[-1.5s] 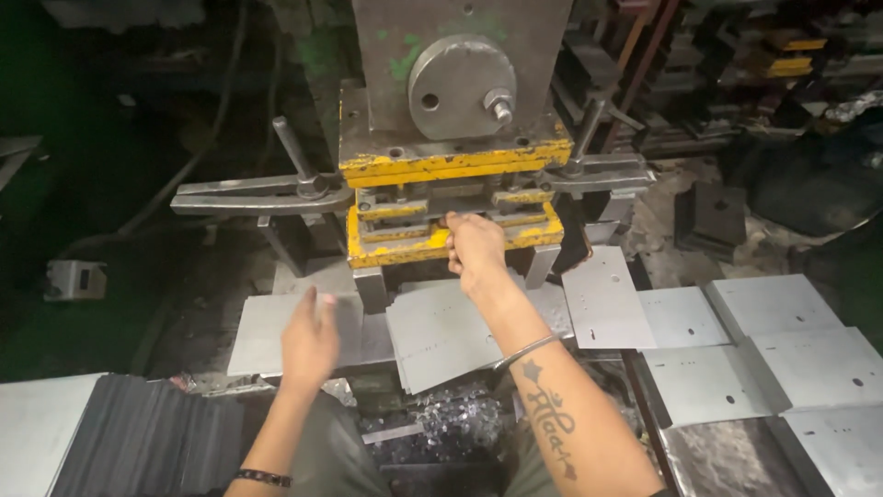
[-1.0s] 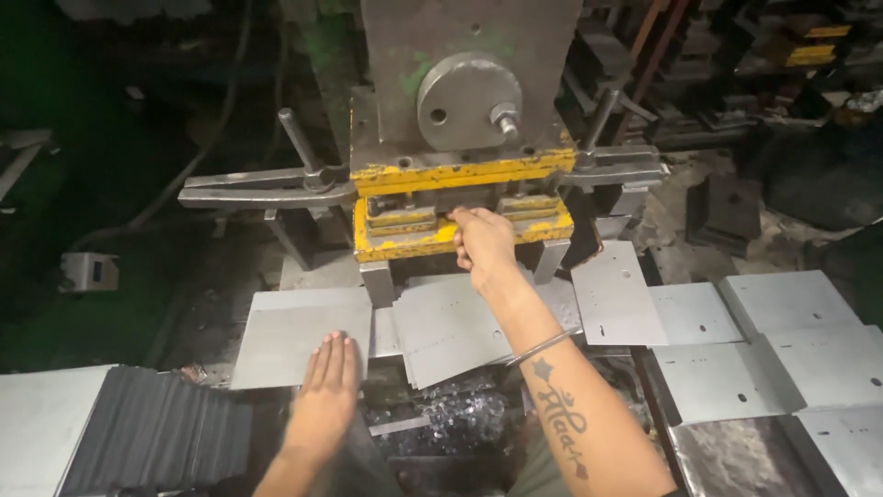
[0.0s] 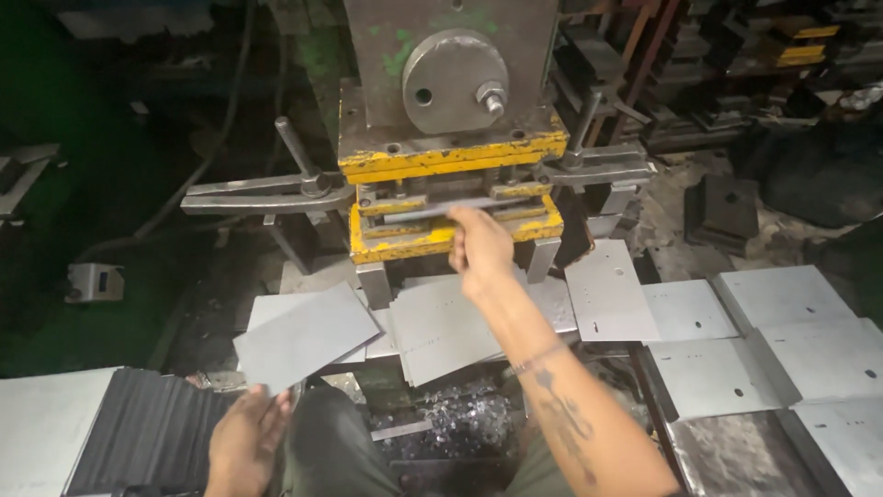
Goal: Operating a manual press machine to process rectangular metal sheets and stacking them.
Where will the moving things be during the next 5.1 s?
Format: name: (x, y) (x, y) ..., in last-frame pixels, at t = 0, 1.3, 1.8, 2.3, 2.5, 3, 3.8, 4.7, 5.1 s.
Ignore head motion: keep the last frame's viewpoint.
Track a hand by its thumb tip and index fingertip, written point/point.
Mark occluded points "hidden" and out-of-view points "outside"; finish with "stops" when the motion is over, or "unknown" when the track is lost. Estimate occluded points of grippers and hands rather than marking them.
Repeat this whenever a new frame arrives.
grey rectangular metal sheet: (453, 210) (453, 327) (453, 327) (453, 327) (453, 327) (453, 327) hidden hidden hidden
grey rectangular metal sheet: (306, 335) (457, 216) (454, 210) (456, 210) (457, 210) (458, 210) (459, 334) stops
grey rectangular metal sheet: (273, 309) (273, 309) (273, 309) (290, 369) (244, 337) (298, 369) (471, 279) (461, 217) (462, 216)
grey rectangular metal sheet: hidden hidden hidden (314, 329) (314, 329) (314, 329) (314, 329) (314, 329) (320, 360)
left hand: (258, 393)/(272, 389) (315, 300)/(330, 292) (345, 319)/(316, 303) (346, 403)/(333, 364) (205, 362)/(211, 353) (232, 405)/(244, 399) (391, 298)/(409, 294) (309, 295)/(315, 294) (382, 392)/(359, 352)
right hand: (454, 212)/(458, 218) (445, 218)/(442, 221) (453, 211)/(452, 220) (449, 210)/(450, 221) (452, 208)/(453, 220) (459, 201)/(461, 203) (471, 332)/(460, 332) (461, 215)/(458, 219) (460, 215)/(456, 219)

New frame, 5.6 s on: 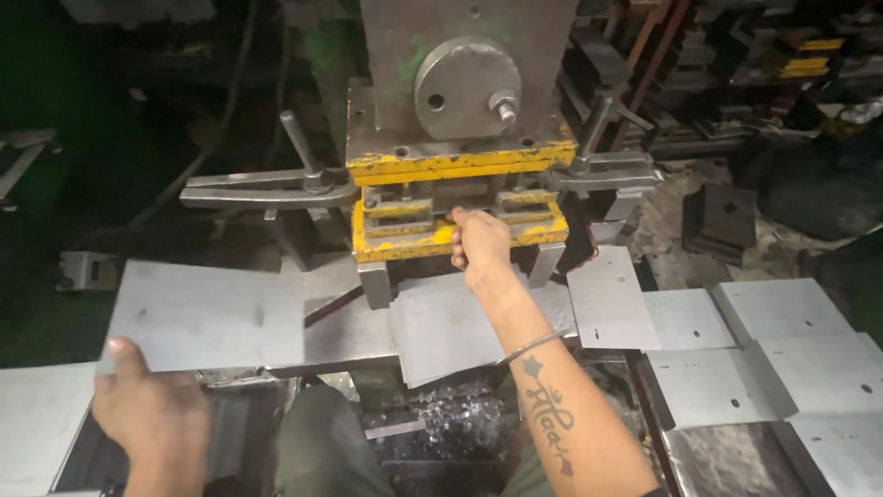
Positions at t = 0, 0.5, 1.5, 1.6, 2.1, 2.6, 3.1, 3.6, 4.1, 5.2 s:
grey rectangular metal sheet: (456, 214) (457, 213) (456, 326) (454, 328) (443, 336) (443, 336) (443, 336) (443, 336) (443, 336) hidden
grey rectangular metal sheet: (207, 318) (294, 343) (290, 330) (290, 333) (238, 332) (463, 261) (459, 224) hidden hidden (467, 320)
grey rectangular metal sheet: hidden hidden hidden hidden (303, 341) (290, 342) (290, 342) (290, 342) (295, 339) (273, 331)
left hand: (115, 341)/(132, 330) (237, 389)/(245, 389) (238, 378)/(256, 391) (237, 382)/(258, 394) (167, 387)/(195, 383) (392, 283)/(414, 291) (341, 318)/(359, 314) (267, 355)/(278, 347) (255, 386)/(265, 386) (228, 407)/(238, 401)
right hand: (456, 210)/(453, 219) (459, 209)/(456, 211) (484, 362)/(481, 396) (481, 361)/(476, 395) (480, 365)/(472, 394) (463, 301)/(456, 304) (445, 218)/(442, 219) (451, 214)/(453, 225) (455, 213)/(449, 220) (480, 365)/(471, 373)

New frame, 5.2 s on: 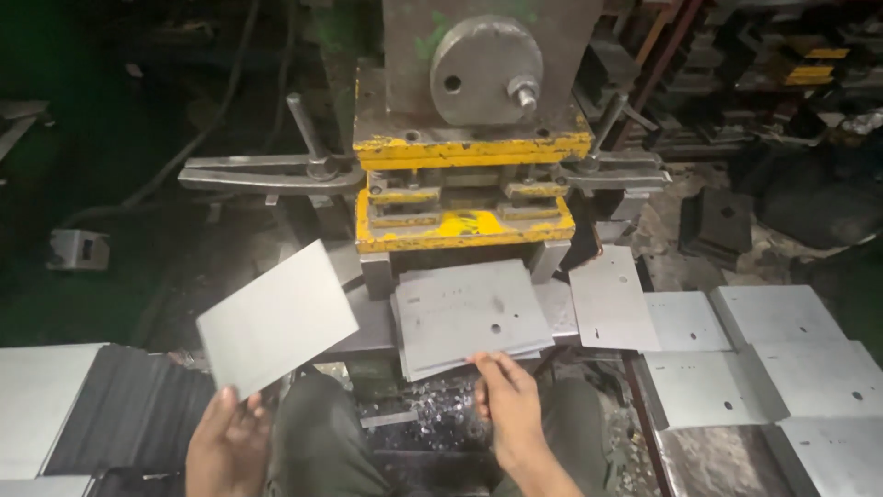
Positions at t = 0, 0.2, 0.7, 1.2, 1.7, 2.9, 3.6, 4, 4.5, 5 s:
grey rectangular metal sheet: (469, 315) (449, 330) (449, 330) (449, 330) (449, 330) hidden hidden hidden hidden hidden
grey rectangular metal sheet: (276, 319) (381, 292) (456, 224) (460, 211) hidden (477, 312) hidden hidden hidden hidden
stack of punched metal sheets: hidden hidden hidden hidden hidden (471, 318) (479, 310) (475, 320) (472, 334) (466, 348)
left hand: (228, 394)/(238, 388) (302, 348)/(309, 345) (368, 281)/(384, 280) (345, 322)/(335, 312) (367, 367)/(326, 310) (459, 319)/(453, 288) (474, 279)/(449, 257) (471, 289)/(437, 279) (458, 318)/(424, 308) (404, 371)/(402, 387)
right hand: (481, 359)/(471, 367) (474, 356)/(464, 370) (449, 230)/(449, 237) (459, 210)/(454, 211) (463, 209)/(462, 214) (490, 380)/(481, 377) (471, 302)/(446, 293) (471, 350)/(457, 354) (486, 347)/(472, 339) (491, 343)/(480, 354)

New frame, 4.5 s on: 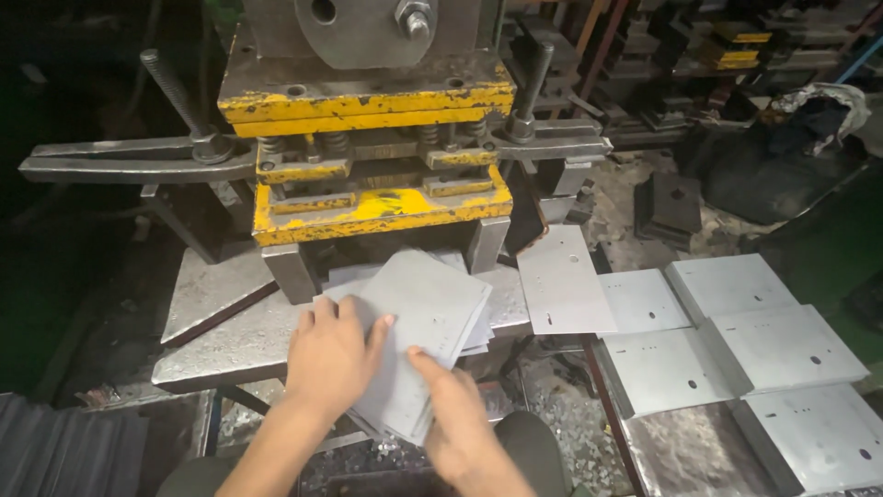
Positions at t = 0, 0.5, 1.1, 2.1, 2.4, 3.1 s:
stack of punched metal sheets: (407, 338) (403, 354) (420, 377) (389, 275) (382, 262) (380, 285)
left hand: (390, 322)/(351, 313) (331, 387)/(336, 404) (401, 404)/(399, 404) (386, 316)/(370, 288) (374, 290)/(343, 230) (363, 304)/(340, 271)
right hand: (422, 352)/(408, 344) (427, 348)/(419, 359) (432, 351)/(449, 373) (406, 311)/(415, 277) (406, 287)/(422, 226) (409, 295)/(419, 244)

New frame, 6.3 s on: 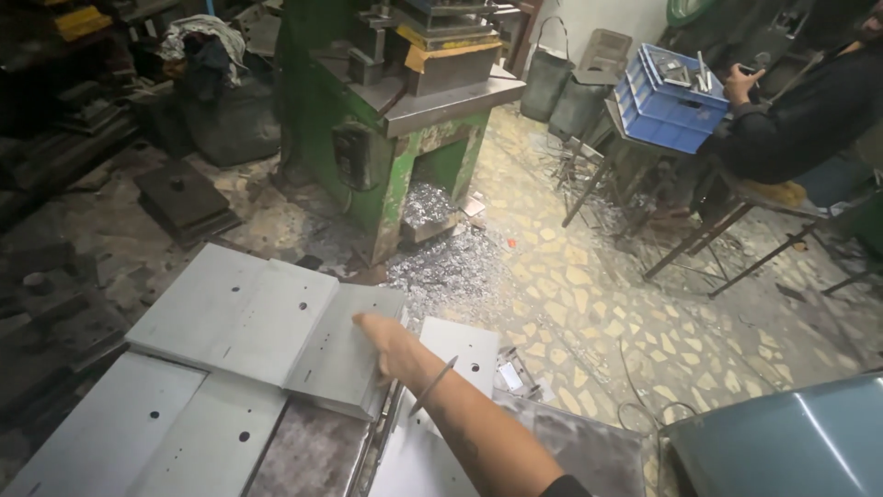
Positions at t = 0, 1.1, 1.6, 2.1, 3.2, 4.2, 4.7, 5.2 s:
stack of punched metal sheets: (345, 348) (359, 380) (347, 369) (341, 373) (354, 357) (349, 370) (351, 343) (413, 316)
right hand: (354, 316)/(355, 330) (362, 307)/(386, 301) (351, 317)/(384, 317) (344, 316)/(382, 315) (355, 306)/(383, 303) (365, 313)/(400, 314) (357, 291)/(384, 288) (361, 258)/(388, 250)

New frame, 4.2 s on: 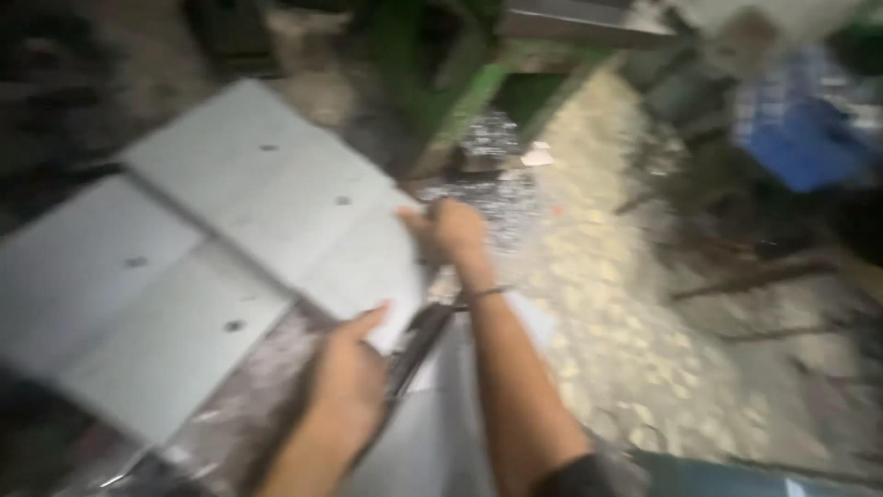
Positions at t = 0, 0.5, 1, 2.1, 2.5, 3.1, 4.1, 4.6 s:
stack of punched metal sheets: (366, 273) (376, 246) (450, 238) hidden hidden hidden hidden hidden
left hand: (377, 310)/(371, 322) (374, 301)/(380, 288) unknown
right hand: (397, 215)/(433, 229) (397, 189)/(426, 195) (415, 153)/(447, 153) outside outside outside outside outside

